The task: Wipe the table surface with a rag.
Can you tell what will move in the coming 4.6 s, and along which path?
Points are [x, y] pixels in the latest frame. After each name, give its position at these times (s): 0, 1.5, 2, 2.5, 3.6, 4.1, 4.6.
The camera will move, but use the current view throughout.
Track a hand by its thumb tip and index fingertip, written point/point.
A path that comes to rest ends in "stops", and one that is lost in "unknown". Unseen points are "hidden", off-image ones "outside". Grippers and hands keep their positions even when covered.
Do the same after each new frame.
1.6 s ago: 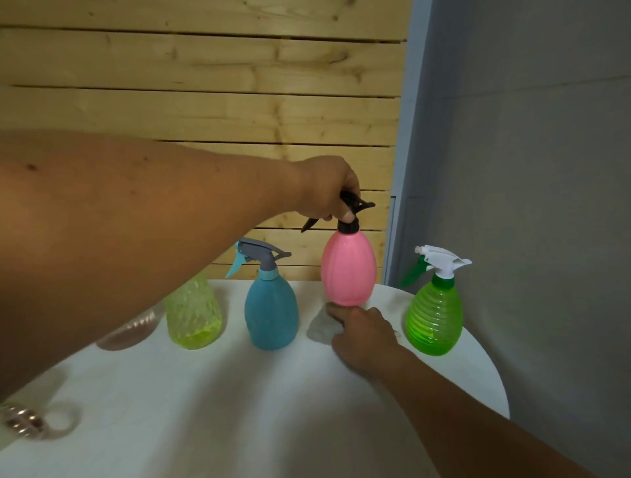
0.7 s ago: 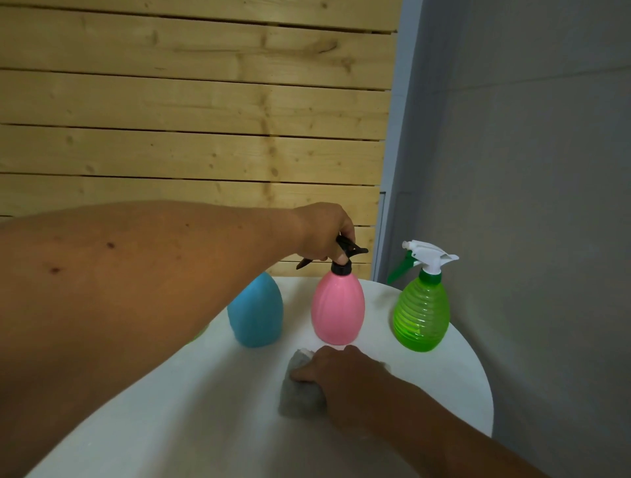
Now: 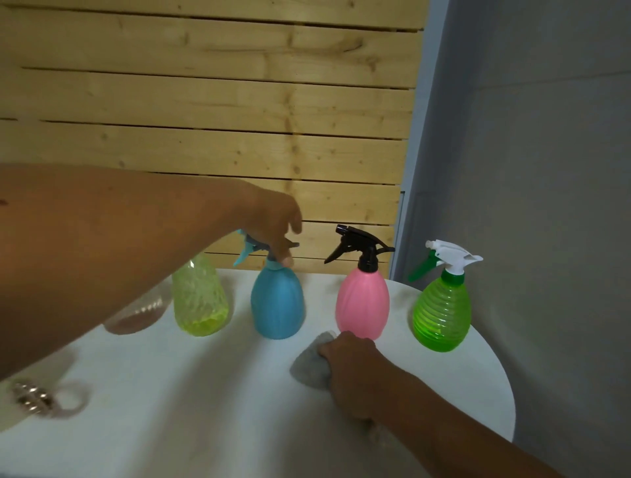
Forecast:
yellow translucent spray bottle: [200, 294] [200, 294] [200, 294] [198, 291] [187, 250] [201, 287] [206, 283]
gray rag: [314, 364] [253, 377] [249, 374] [229, 354] [182, 323] [155, 379] [159, 358]
left hand: [290, 265]/[295, 230] [279, 242]/[278, 238] [281, 253]/[285, 243] [182, 247]/[196, 231] [165, 190]/[176, 185] [184, 229]/[196, 222] [161, 234]/[199, 186]
right hand: [332, 370]/[327, 363] [269, 388]/[235, 359] [267, 376]/[238, 349] [240, 353]/[237, 349] [199, 326]/[174, 308] [183, 387]/[146, 363] [175, 362]/[165, 354]

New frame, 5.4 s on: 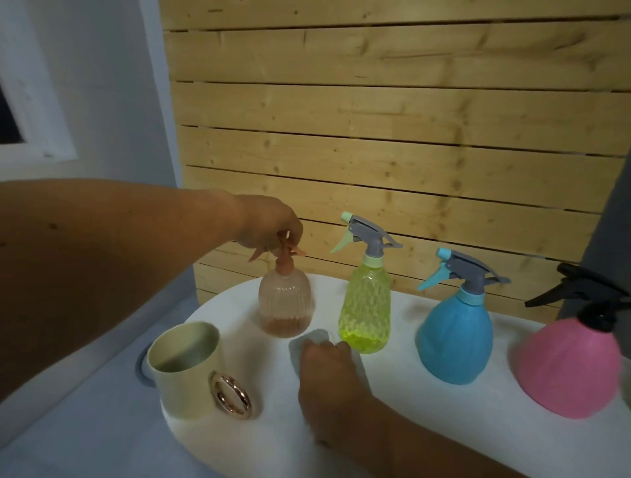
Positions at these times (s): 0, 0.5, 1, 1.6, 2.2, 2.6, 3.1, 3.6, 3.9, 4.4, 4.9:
peach ribbed spray bottle: [285, 299] [270, 251] [267, 263] [285, 291] stops
gray rag: [312, 351] [289, 332] [274, 343] [285, 377] [295, 395] [291, 401] [306, 393] [321, 408] [319, 409] [318, 412] [314, 435]
left hand: [277, 246]/[285, 246] [264, 196]/[277, 195] [261, 211]/[273, 209] [277, 238]/[289, 240] [274, 231]/[292, 213] [368, 244]/[386, 225] [365, 241]/[369, 237] [367, 246]/[372, 242] [366, 243]/[370, 237] [299, 262]/[323, 208] [177, 425]/[229, 299]
right hand: [312, 395]/[308, 368] [283, 329]/[281, 317] [272, 349]/[246, 328] [307, 395]/[295, 365] [313, 401]/[287, 372] [300, 405]/[316, 396] [321, 380]/[310, 346] [339, 422]/[297, 394] [322, 435]/[297, 410] [308, 422]/[301, 401] [305, 439]/[319, 404]

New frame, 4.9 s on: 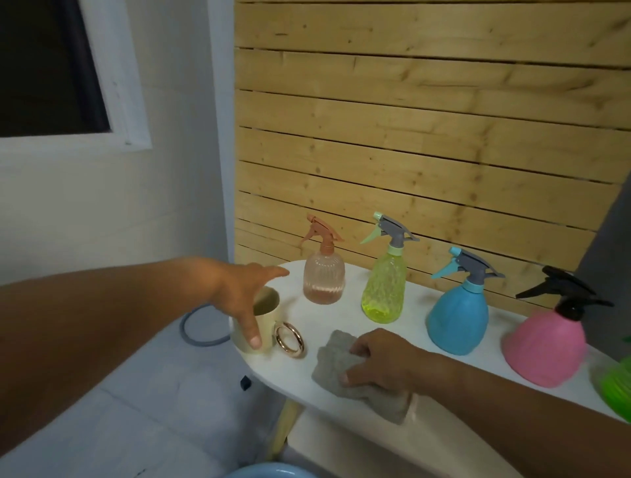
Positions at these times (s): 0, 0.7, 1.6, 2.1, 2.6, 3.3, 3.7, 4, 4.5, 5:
cream mug with gold ring handle: [262, 321] [261, 322] [258, 248] [264, 314] [262, 325] [267, 329] stops
gray rag: [345, 372] [345, 356] [243, 325] [320, 380] [327, 385] [342, 389] [375, 387] [380, 395] [371, 390] [375, 389]
left hand: [257, 347]/[286, 271] [255, 335]/[282, 287] [261, 259]/[287, 217] [263, 328]/[291, 280] [259, 343]/[286, 292] [311, 331]/[320, 284] [362, 423]/[361, 382] [365, 408]/[352, 379] [340, 389]/[350, 384] [359, 445]/[365, 404]
right hand: [340, 371]/[349, 353] [340, 372]/[328, 349] [250, 329]/[232, 326] [346, 383]/[322, 401] [351, 388]/[329, 404] [352, 360]/[343, 349] [378, 383]/[388, 369] [385, 376]/[387, 353] [396, 388]/[390, 372] [378, 358]/[371, 351]

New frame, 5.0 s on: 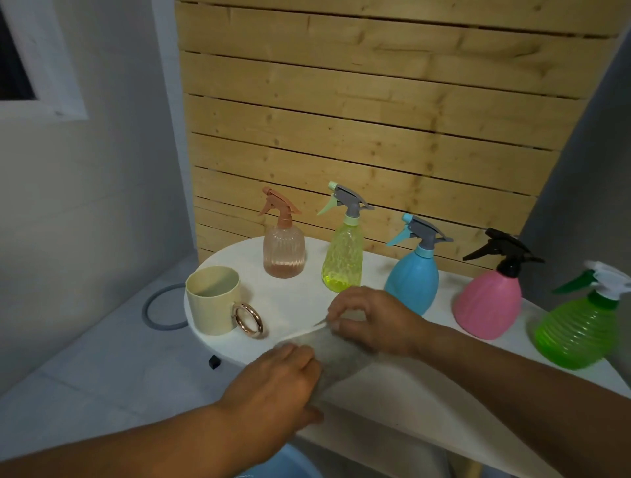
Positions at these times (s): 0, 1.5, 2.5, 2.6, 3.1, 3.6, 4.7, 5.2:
gray rag: [330, 355] [371, 390] [368, 382] [366, 385] [339, 389] [424, 391] [422, 397] [398, 389]
left hand: [314, 407]/[320, 369] [348, 364]/[348, 339] [338, 341]/[354, 319] [346, 363]/[350, 343] [327, 360]/[346, 308] [298, 374]/[318, 332] [297, 375]/[312, 344] [371, 359]/[350, 322]
right hand: [334, 325]/[327, 319] [379, 360]/[380, 342] [382, 366]/[381, 331] [369, 360]/[367, 327] [341, 407]/[325, 350] [422, 427]/[411, 370] [426, 421]/[399, 369] [414, 375]/[420, 354]

